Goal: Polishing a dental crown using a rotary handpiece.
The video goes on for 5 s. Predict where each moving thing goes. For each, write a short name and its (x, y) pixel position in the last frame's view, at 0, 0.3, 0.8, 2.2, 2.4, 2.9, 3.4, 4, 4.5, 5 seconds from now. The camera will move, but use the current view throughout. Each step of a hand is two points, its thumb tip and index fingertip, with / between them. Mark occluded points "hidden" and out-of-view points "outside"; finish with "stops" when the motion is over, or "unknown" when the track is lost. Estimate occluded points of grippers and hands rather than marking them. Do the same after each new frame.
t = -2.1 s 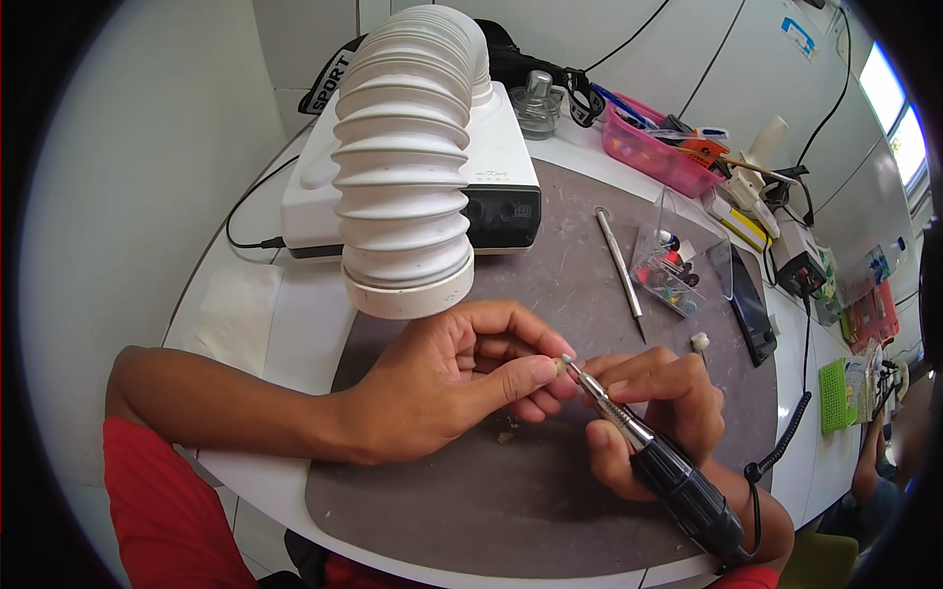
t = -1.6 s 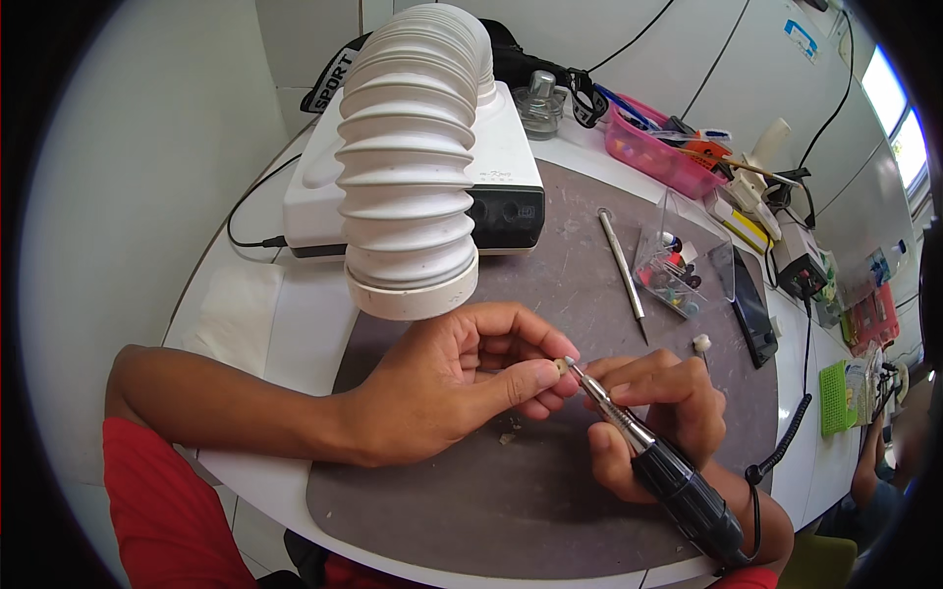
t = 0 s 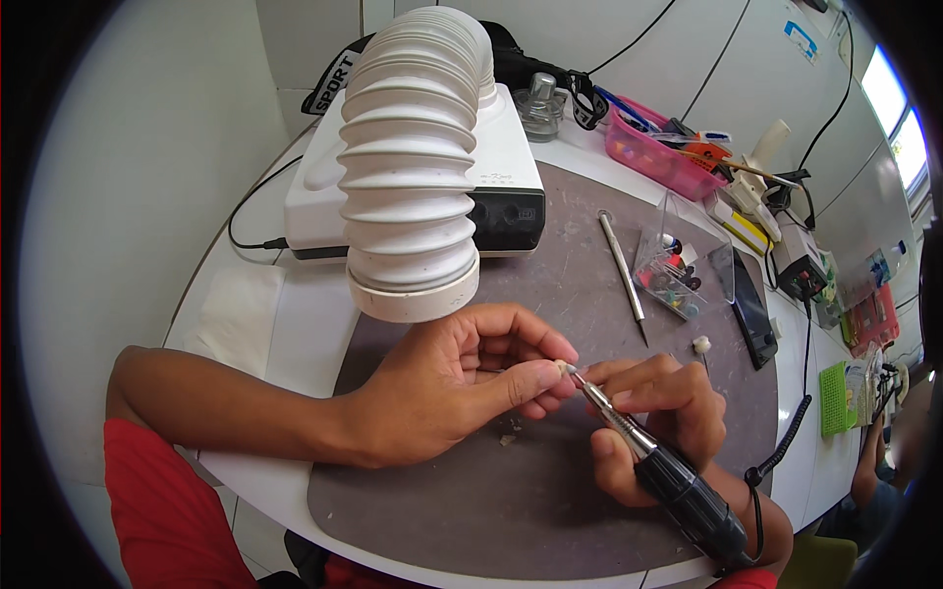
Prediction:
black and silver rotary handpiece: (666, 474) (694, 444) (674, 423) (664, 425) (682, 412) (672, 478) (668, 485) (653, 488) stops
left hand: (559, 374)/(568, 364) (553, 370)/(563, 357) (552, 373)/(558, 362) (550, 398)/(562, 373) (548, 391)/(558, 348) (549, 398)/(566, 368) (550, 395)/(569, 370) (553, 398)/(560, 373) stops
right hand: (585, 433)/(622, 391) (617, 406)/(647, 360) (582, 386)/(607, 340) (571, 394)/(582, 350) (610, 373)/(612, 332) (603, 453)/(651, 401) (586, 442)/(636, 405) (570, 446)/(619, 411) (577, 453)/(622, 411) (568, 448)/(614, 409)

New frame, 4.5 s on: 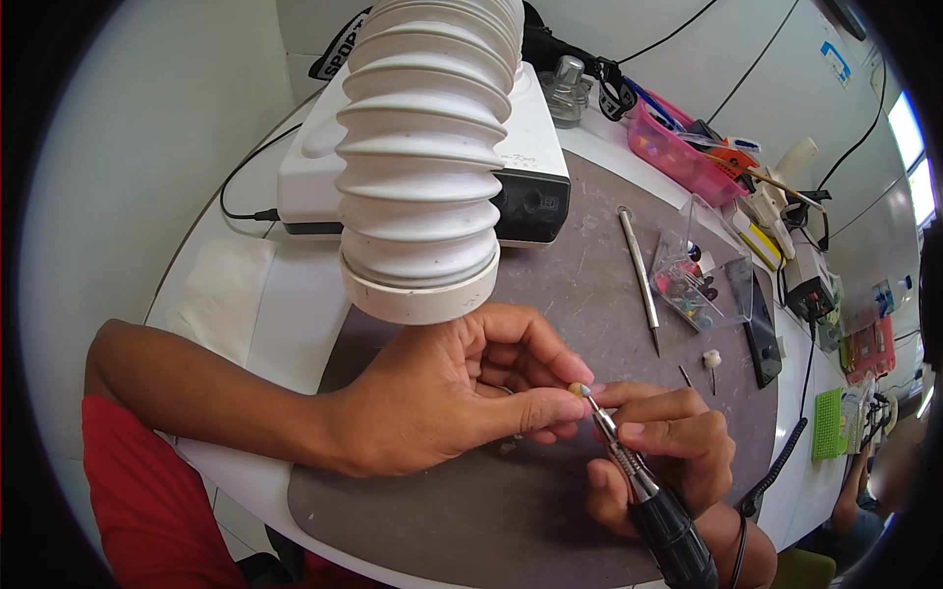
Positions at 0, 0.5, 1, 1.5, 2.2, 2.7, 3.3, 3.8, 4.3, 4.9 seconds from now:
right hand: (584, 465)/(638, 426) (575, 459)/(630, 424) (575, 458)/(628, 422) (593, 452)/(646, 421) (588, 456)/(640, 420) (588, 455)/(637, 419) (584, 445)/(628, 422) stops

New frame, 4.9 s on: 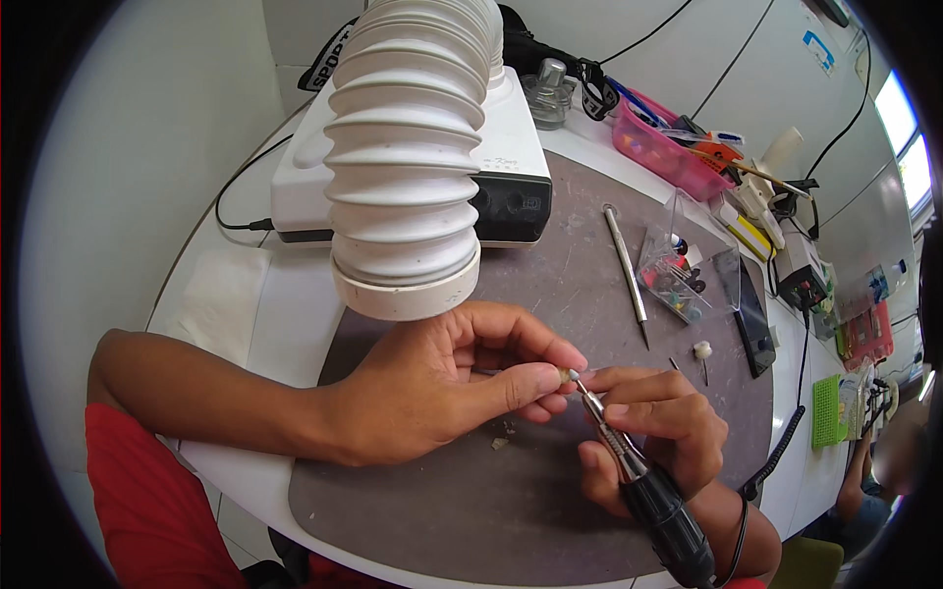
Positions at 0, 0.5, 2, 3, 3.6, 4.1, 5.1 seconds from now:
small ivory dental crown: (564, 375) (567, 376) (565, 376) (557, 385) (564, 397) stops
left hand: (554, 379)/(572, 366) (552, 381)/(568, 369) (551, 384)/(567, 367) (544, 394)/(563, 372) (551, 406)/(571, 387) unknown
right hand: (572, 438)/(616, 410) (573, 440)/(617, 411) (572, 437)/(618, 411) (576, 475)/(628, 429) (575, 473)/(629, 429) (564, 470)/(615, 435) (563, 467)/(610, 434)

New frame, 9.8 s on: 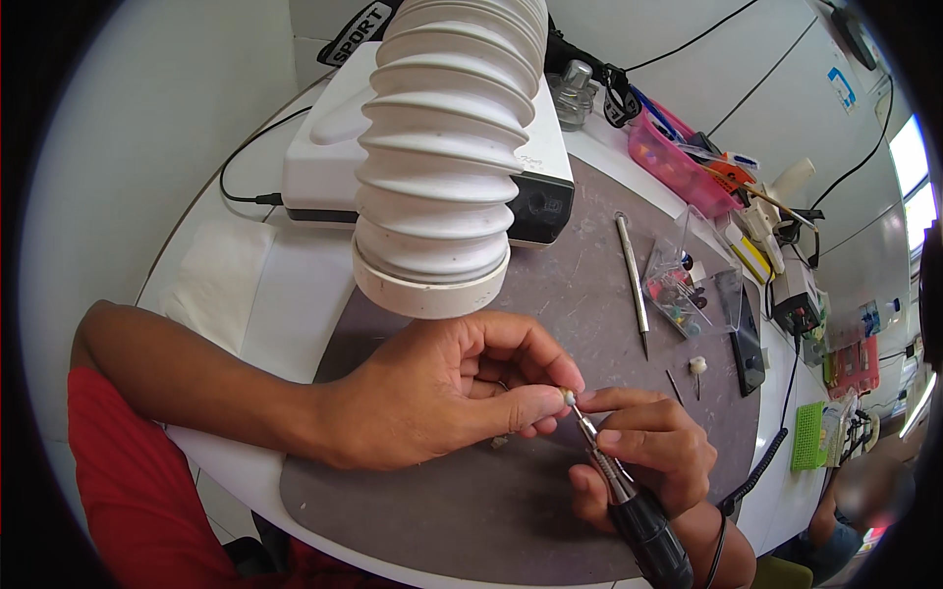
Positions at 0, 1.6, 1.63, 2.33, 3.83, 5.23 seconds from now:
right hand: (563, 460)/(611, 428) (565, 462)/(610, 431) (564, 463)/(610, 432) (565, 464)/(613, 429) (554, 483)/(596, 461) (573, 463)/(627, 426)

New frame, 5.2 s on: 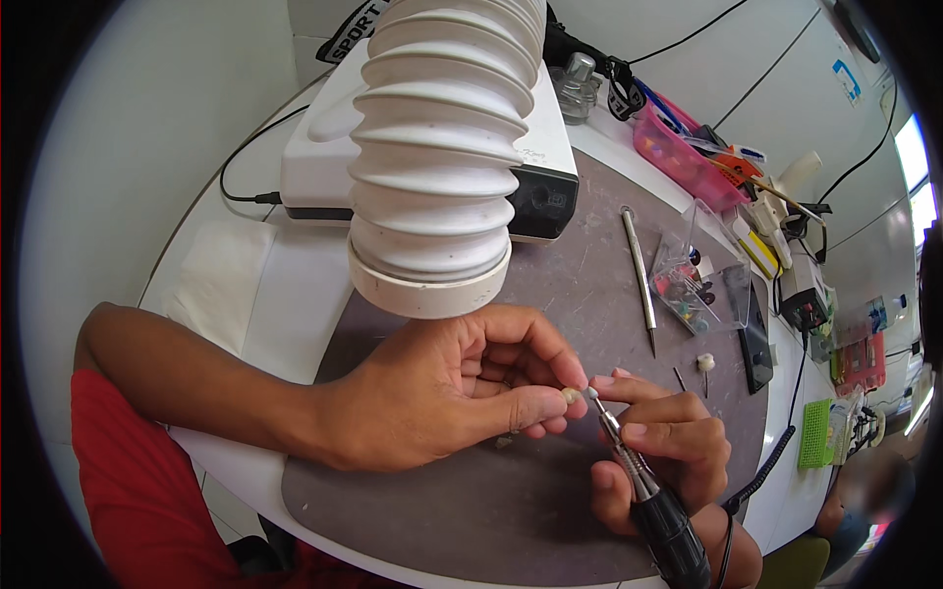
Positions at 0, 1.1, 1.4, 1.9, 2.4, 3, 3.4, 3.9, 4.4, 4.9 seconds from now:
right hand: (577, 465)/(632, 427) (570, 470)/(616, 436) (572, 470)/(620, 434) (568, 472)/(610, 439) (567, 470)/(610, 437) (570, 468)/(616, 430) stops

